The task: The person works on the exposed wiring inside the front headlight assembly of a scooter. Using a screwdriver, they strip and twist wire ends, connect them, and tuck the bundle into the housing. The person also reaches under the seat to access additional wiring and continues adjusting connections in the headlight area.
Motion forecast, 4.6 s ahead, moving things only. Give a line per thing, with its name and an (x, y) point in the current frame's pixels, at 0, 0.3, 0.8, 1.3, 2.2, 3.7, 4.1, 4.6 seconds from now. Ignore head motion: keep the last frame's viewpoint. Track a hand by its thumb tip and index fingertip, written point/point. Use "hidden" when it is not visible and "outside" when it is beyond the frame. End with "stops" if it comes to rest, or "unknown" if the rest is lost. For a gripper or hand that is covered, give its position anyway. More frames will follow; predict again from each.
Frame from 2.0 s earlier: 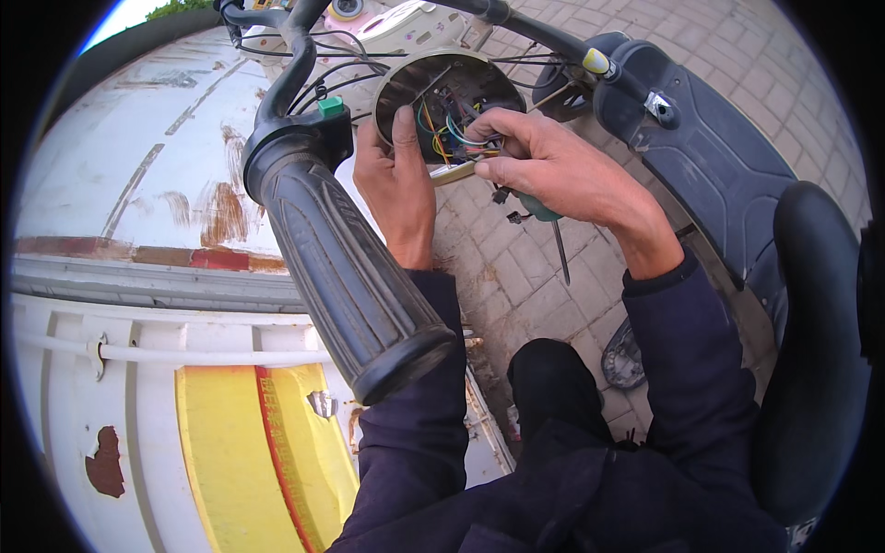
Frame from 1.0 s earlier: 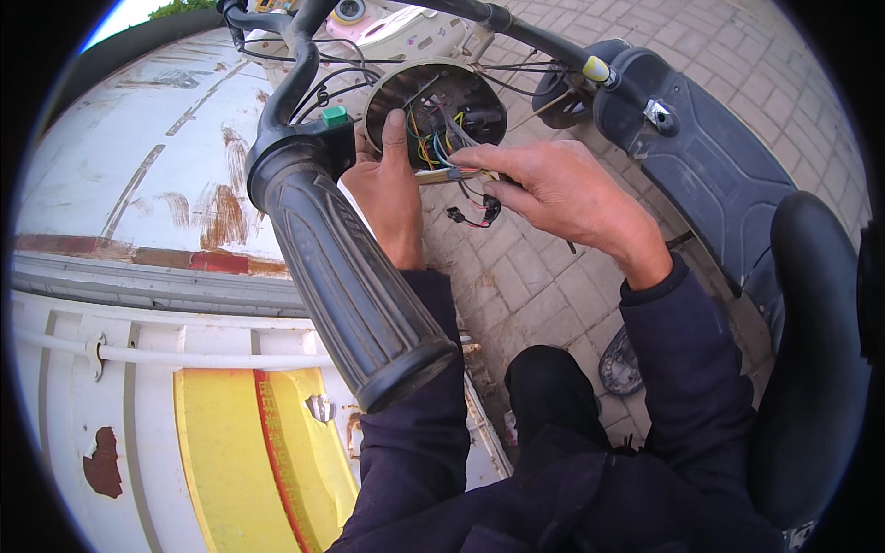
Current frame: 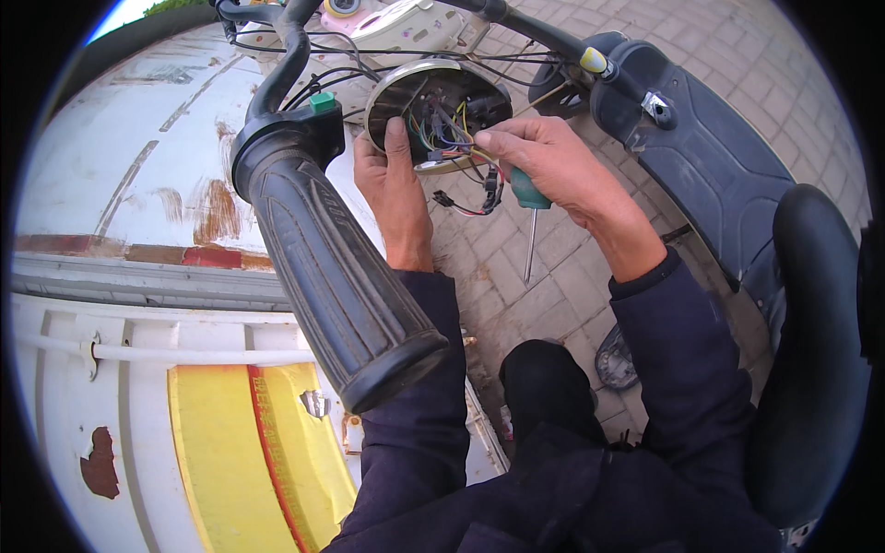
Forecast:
green-handled screwdriver: (534, 203) (531, 198) (548, 202) (539, 191) (555, 205) (511, 169) (525, 196) (540, 226)
colored wire bundle with connectors: (470, 155) (474, 151) (481, 149) (489, 143) (488, 171) (458, 171) (470, 178) (491, 184)
left hand: (393, 121)/(397, 119) (408, 124)/(409, 122) (402, 171)/(387, 169) (472, 168)/(487, 151) (463, 207)/(472, 191) (448, 196)/(454, 179) (472, 193)/(469, 180) (500, 201)/(487, 192)
right hand: (477, 138)/(471, 149) (475, 136)/(471, 143) (491, 153)/(492, 163) (504, 128)/(497, 135) (521, 136)/(515, 143) (481, 173)/(475, 160) (509, 177)/(483, 171) (497, 170)/(506, 180)

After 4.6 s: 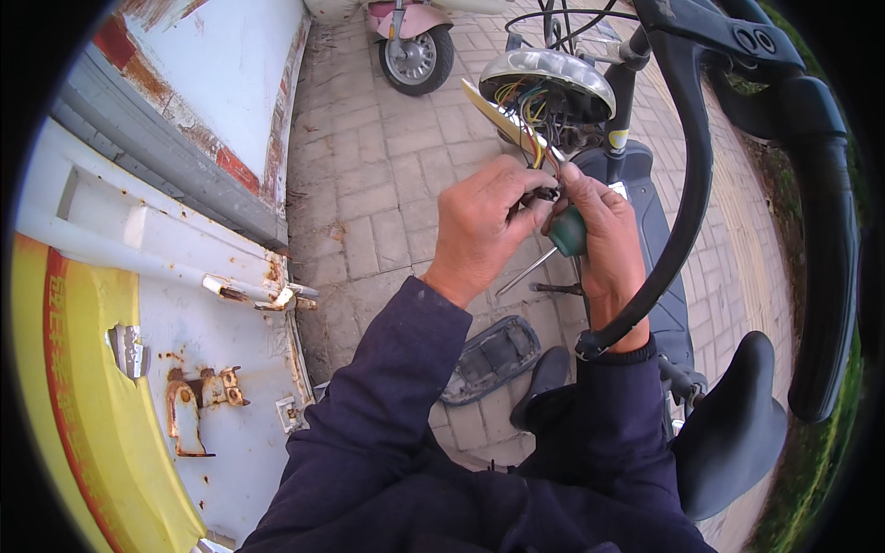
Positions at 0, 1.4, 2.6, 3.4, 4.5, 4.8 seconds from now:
green-handled screwdriver: (561, 243) (556, 231) (562, 231) (560, 224) stops
right hand: (567, 170)/(549, 179) (557, 166)/(543, 180) (566, 168)/(553, 172) (568, 164)/(559, 166) stops

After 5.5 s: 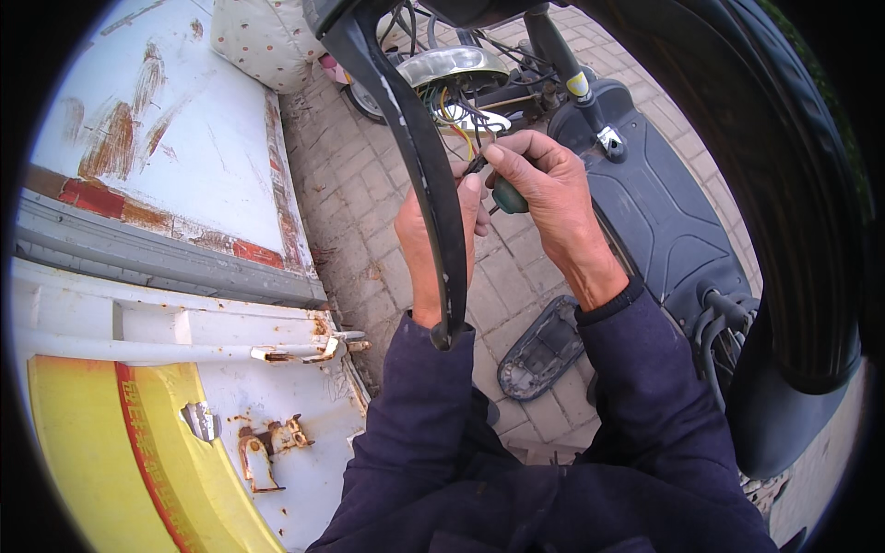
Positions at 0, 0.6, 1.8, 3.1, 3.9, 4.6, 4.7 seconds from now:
green-handled screwdriver: (506, 202) (514, 198) (507, 207) (510, 212) (520, 203) (529, 205) (529, 199)
left hand: (472, 175)/(465, 160) (475, 175)/(472, 159) (478, 185)/(464, 179) (479, 184)/(457, 166) (487, 170)/(479, 157) (493, 184)/(487, 168) (495, 189)/(488, 172)
right hand: (494, 148)/(492, 152) (506, 146)/(502, 150) (492, 155)/(491, 162) (496, 159)/(494, 169) (508, 138)/(503, 152) (512, 137)/(501, 146) (515, 135)/(505, 143)

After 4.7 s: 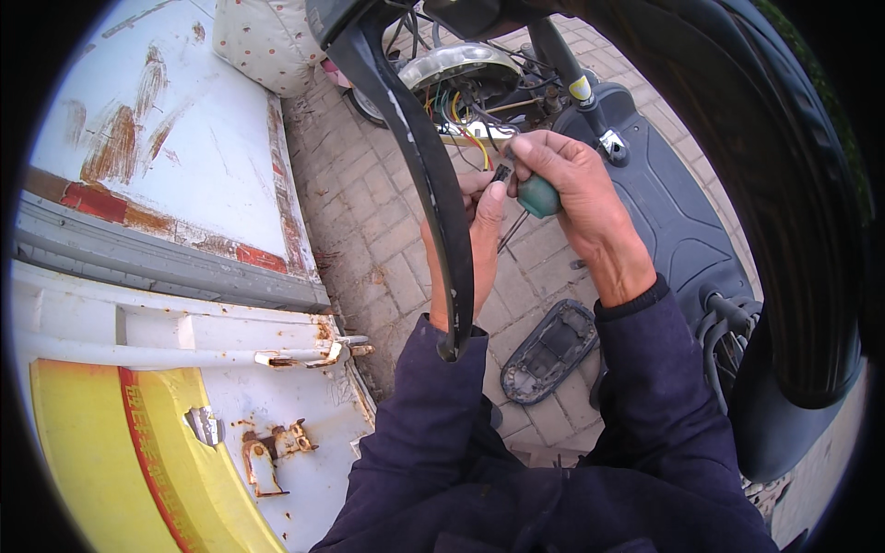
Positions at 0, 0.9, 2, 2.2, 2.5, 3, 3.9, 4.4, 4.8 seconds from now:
left hand: (499, 196)/(492, 178) (490, 183)/(489, 170) (490, 181)/(492, 173) (487, 182)/(488, 172) (488, 183)/(485, 170) (488, 178)/(489, 178) (500, 191)/(489, 181) (495, 181)/(490, 175) (492, 187)/(490, 165)
right hand: (519, 141)/(509, 150) (520, 145)/(512, 153) (513, 148)/(509, 149) (509, 144)/(504, 148) (514, 146)/(501, 153) (505, 163)/(492, 160) (501, 159)/(502, 169) (502, 160)/(494, 165) (523, 144)/(510, 141)

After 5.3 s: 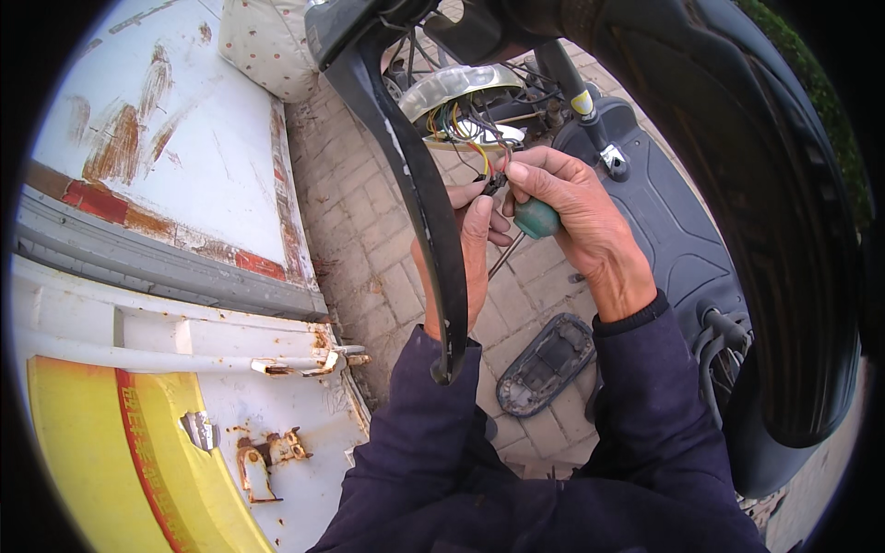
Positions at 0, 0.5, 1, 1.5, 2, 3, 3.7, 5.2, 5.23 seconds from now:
left hand: (485, 201)/(486, 186) (483, 201)/(484, 188) (492, 189)/(494, 180) (499, 205)/(485, 192) (503, 213)/(485, 187) (475, 205)/(476, 194) (474, 207)/(475, 184) (480, 202)/(484, 190) (483, 202)/(486, 191)
right hand: (512, 165)/(504, 166) (515, 164)/(503, 166) (506, 174)/(495, 173) (496, 180)/(500, 197) (503, 179)/(501, 186) (511, 171)/(504, 171) (512, 172)/(505, 177) (522, 166)/(517, 173) (522, 166)/(517, 173)

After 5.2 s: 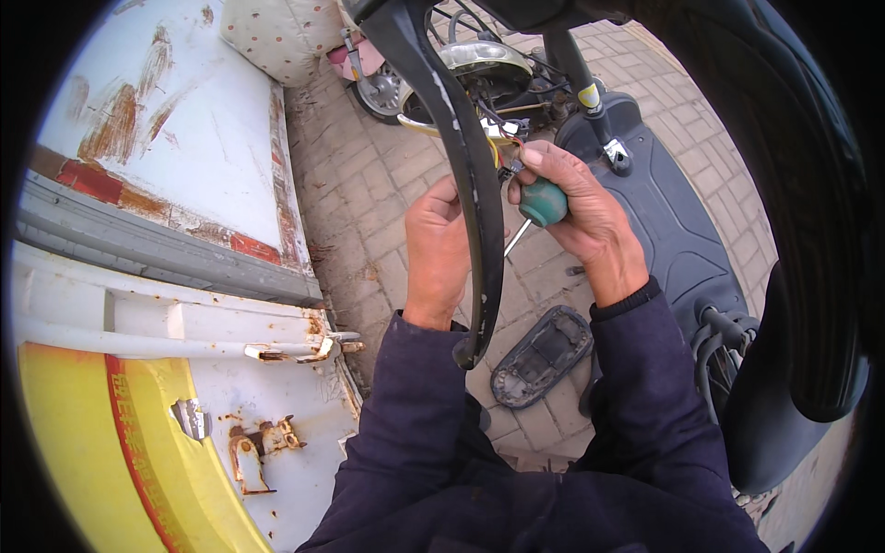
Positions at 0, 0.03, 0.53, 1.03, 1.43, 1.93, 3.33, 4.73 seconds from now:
left hand: (488, 187)/(492, 176) (491, 187)/(494, 177) (504, 192)/(502, 171) (510, 186)/(501, 165) (507, 184)/(495, 169) (508, 185)/(494, 174) (492, 186)/(483, 169) (506, 183)/(501, 180)
right hand: (533, 153)/(527, 160) (533, 152)/(526, 160) (530, 155)/(522, 162) (526, 157)/(519, 163) (521, 156)/(509, 161) (515, 160)/(511, 165) (531, 148)/(527, 160) (513, 157)/(506, 164)

